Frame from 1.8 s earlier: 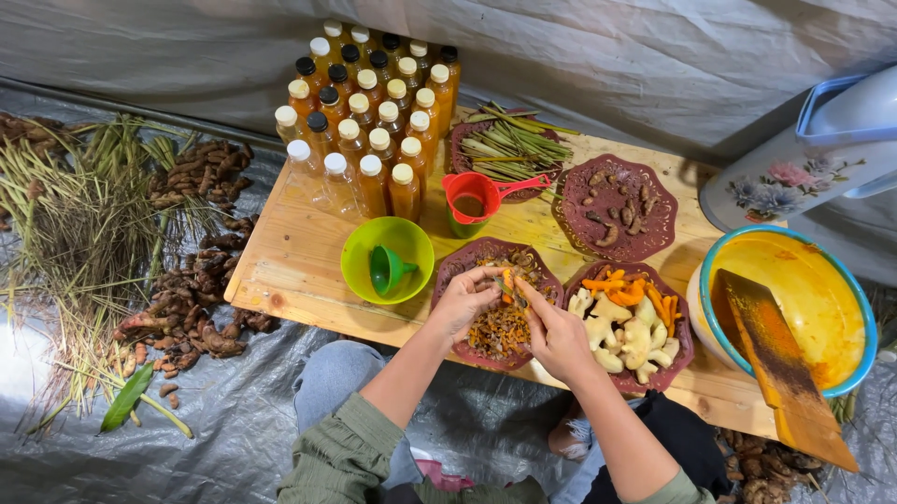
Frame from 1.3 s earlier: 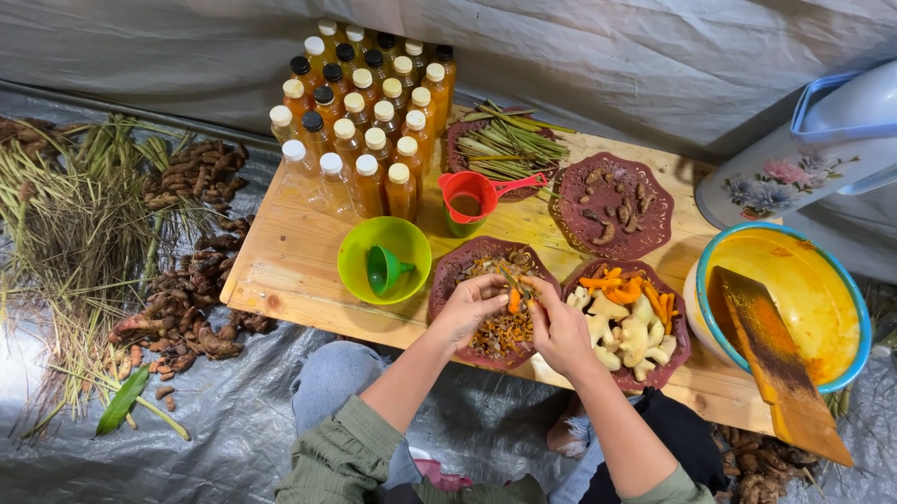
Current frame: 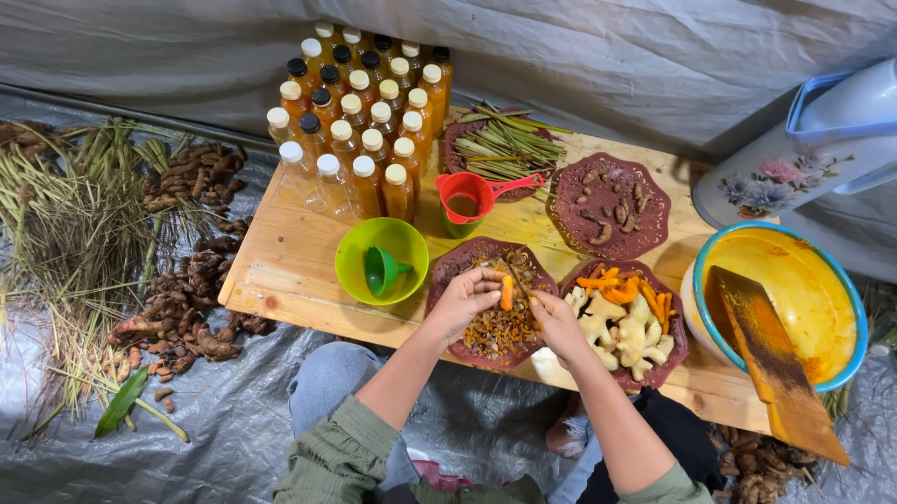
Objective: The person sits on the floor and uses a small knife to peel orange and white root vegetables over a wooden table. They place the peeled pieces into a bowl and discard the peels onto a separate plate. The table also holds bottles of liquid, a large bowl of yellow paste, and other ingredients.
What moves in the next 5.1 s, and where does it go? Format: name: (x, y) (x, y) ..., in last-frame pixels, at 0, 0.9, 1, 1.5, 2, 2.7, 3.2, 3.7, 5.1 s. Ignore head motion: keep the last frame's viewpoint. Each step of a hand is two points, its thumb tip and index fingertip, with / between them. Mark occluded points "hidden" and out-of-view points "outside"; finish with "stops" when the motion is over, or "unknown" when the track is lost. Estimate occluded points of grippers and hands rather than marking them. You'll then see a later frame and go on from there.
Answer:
small knife with pink handle: (524, 291) (558, 283) (558, 283) (558, 283) (552, 284) (551, 293) (558, 287) (516, 296) (523, 292)
peeled orange turmeric piece: (507, 291) (532, 282) (533, 283) (535, 281) (530, 280) (521, 273) (518, 275) (506, 269) (511, 281)
brown unpeeled turmeric piece: hidden hidden hidden (504, 281) (505, 271) (540, 283) (544, 282) hidden hidden
left hand: (500, 294)/(504, 276) (502, 286)/(496, 290) (495, 292)/(500, 280) (508, 289)/(506, 296) (513, 283)/(516, 269) (525, 283)/(517, 267) (525, 283)/(516, 264) (502, 269)/(498, 255) (509, 281)/(508, 266)
right hand: (536, 299)/(518, 296) (529, 297)/(538, 287) (530, 297)/(538, 287) (525, 297)/(536, 287) (530, 298)/(539, 285) (524, 301)/(532, 283) (542, 292)/(533, 282) (532, 308)/(521, 272) (530, 303)/(517, 284)

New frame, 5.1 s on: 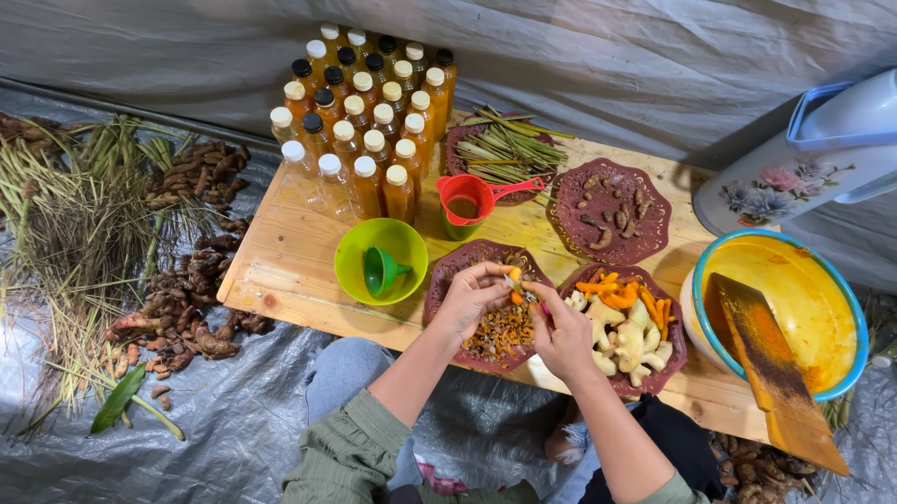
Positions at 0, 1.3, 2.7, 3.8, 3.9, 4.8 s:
peeled orange turmeric piece: (514, 284) (512, 276) (509, 286) (490, 271) (491, 272) (503, 274)
left hand: (513, 284)/(511, 269) (508, 280)/(509, 264) (507, 286)/(508, 268) (482, 270)/(486, 255) (487, 270)/(490, 253) (498, 279)/(499, 261)

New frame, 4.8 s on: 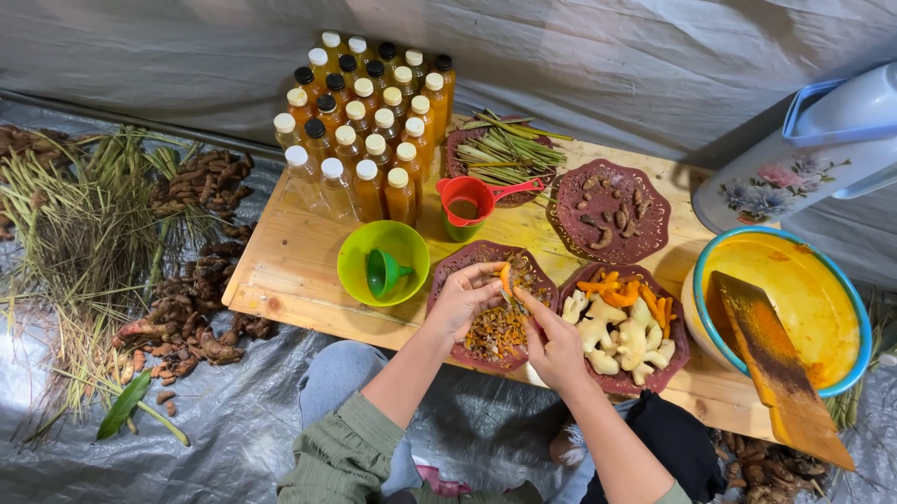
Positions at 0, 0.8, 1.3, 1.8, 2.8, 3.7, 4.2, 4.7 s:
peeled orange turmeric piece: (506, 279) (510, 281) (512, 288) (510, 293) (513, 306) (502, 279) (504, 281) (508, 286)
left hand: (501, 283)/(502, 265) (509, 287)/(509, 269) (511, 293)/(512, 271) (510, 294)/(511, 273) (510, 307)/(516, 291) (496, 281)/(498, 265) (501, 285)/(502, 266) (506, 287)/(508, 271)

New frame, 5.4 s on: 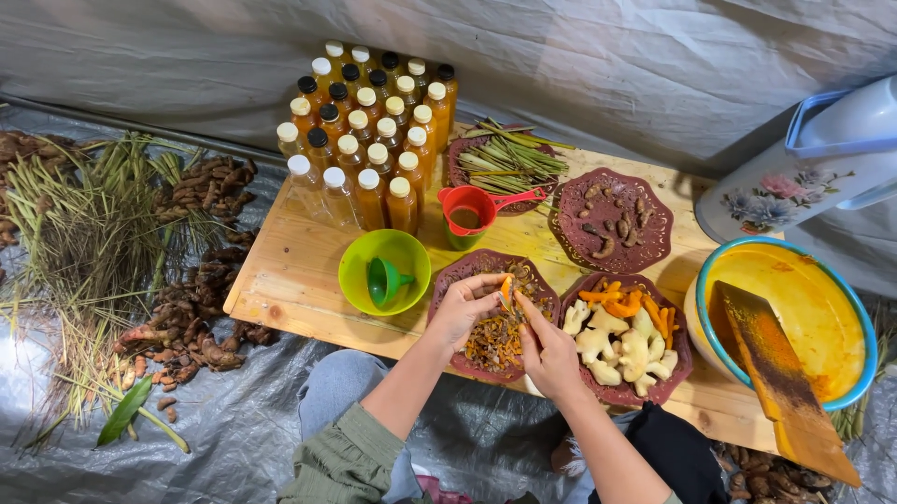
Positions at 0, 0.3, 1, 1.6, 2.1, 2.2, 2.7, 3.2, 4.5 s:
peeled orange turmeric piece: (506, 287) (506, 287) (508, 303) (505, 311) (500, 306) (495, 302) (493, 289) (493, 286) (504, 292)
left hand: (502, 295)/(505, 277) (501, 293)/(504, 274) (506, 305)/(508, 286) (502, 309)/(505, 295) (498, 308)/(501, 285) (490, 303)/(496, 281) (487, 291)/(490, 271) (490, 292)/(492, 270) (506, 303)/(507, 280)

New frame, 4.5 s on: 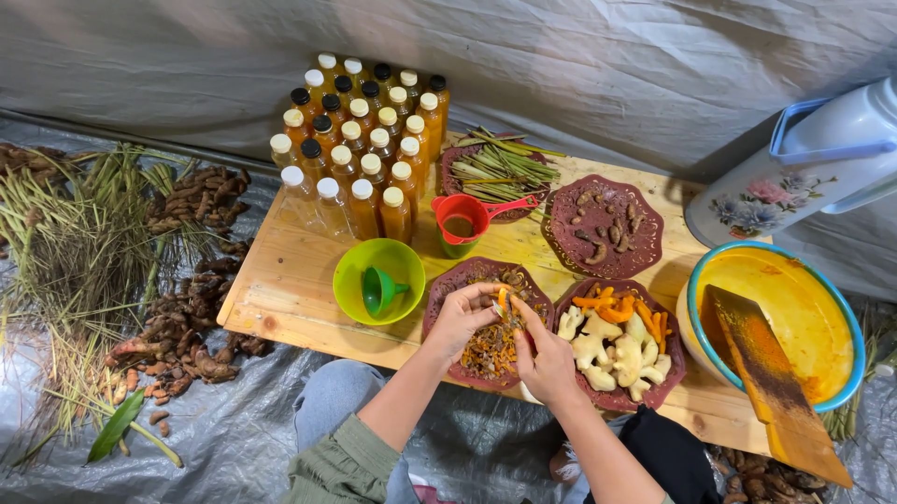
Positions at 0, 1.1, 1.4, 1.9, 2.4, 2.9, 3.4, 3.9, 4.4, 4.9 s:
small knife with pink handle: (512, 316) (515, 316) (516, 315) (519, 312) (518, 313) (523, 320) (516, 312) (507, 325) (537, 320) (553, 319)
peeled orange turmeric piece: (502, 298) (506, 307) (508, 311) (506, 312) (503, 316) (484, 301) (490, 298) (493, 299) (502, 307) (511, 358)
left hand: (504, 308)/(504, 286) (508, 309)/(508, 289) (509, 312)/(509, 292) (504, 313)/(505, 297) (500, 315)/(504, 300) (484, 306)/(488, 286) (487, 298)/(489, 285) (493, 298)/(494, 284) (506, 316)/(504, 282) (507, 361)/(522, 318)
right hand: (521, 333)/(511, 302) (522, 328)/(514, 298) (525, 327)/(515, 300) (526, 328)/(512, 301) (527, 327)/(509, 302) (526, 335)/(518, 304) (528, 334)/(523, 297) (517, 339)/(501, 309) (546, 325)/(530, 305) (524, 321)/(536, 299)

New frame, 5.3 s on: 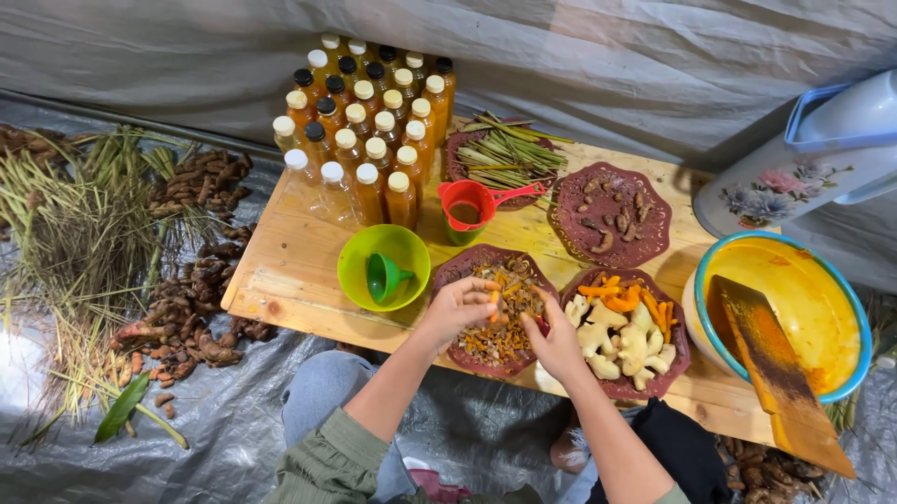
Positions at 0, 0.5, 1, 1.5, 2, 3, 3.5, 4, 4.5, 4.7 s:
small knife with pink handle: (538, 316) (536, 311) (533, 306) (535, 304) (538, 316) (538, 312) (545, 378) (537, 378) (524, 371) (530, 382)
peeled orange turmeric piece: (495, 304) (484, 285) (483, 285) (485, 285) (484, 285) (483, 289) (468, 328) (465, 325) stops
brown unpeeled turmeric piece: hidden hidden hidden hidden hidden (543, 346) (542, 407) (548, 393) (526, 386) (542, 394)
left hand: (494, 309)/(496, 286) (484, 283)/(480, 270) (486, 284)/(481, 270) (486, 285)/(482, 270) (485, 283)/(481, 269) (483, 289)/(481, 276) (471, 329)/(469, 316) (470, 327)/(465, 315) (465, 321)/(459, 311) (462, 321)/(457, 311)
right hand: (524, 315)/(532, 286) (533, 323)/(538, 288) (540, 320)/(529, 299) (541, 323)/(538, 294) (534, 322)/(532, 312) (548, 326)/(541, 310) (551, 382)/(544, 383) (550, 397)/(542, 381) (537, 388)/(532, 383) (543, 399)/(537, 395)

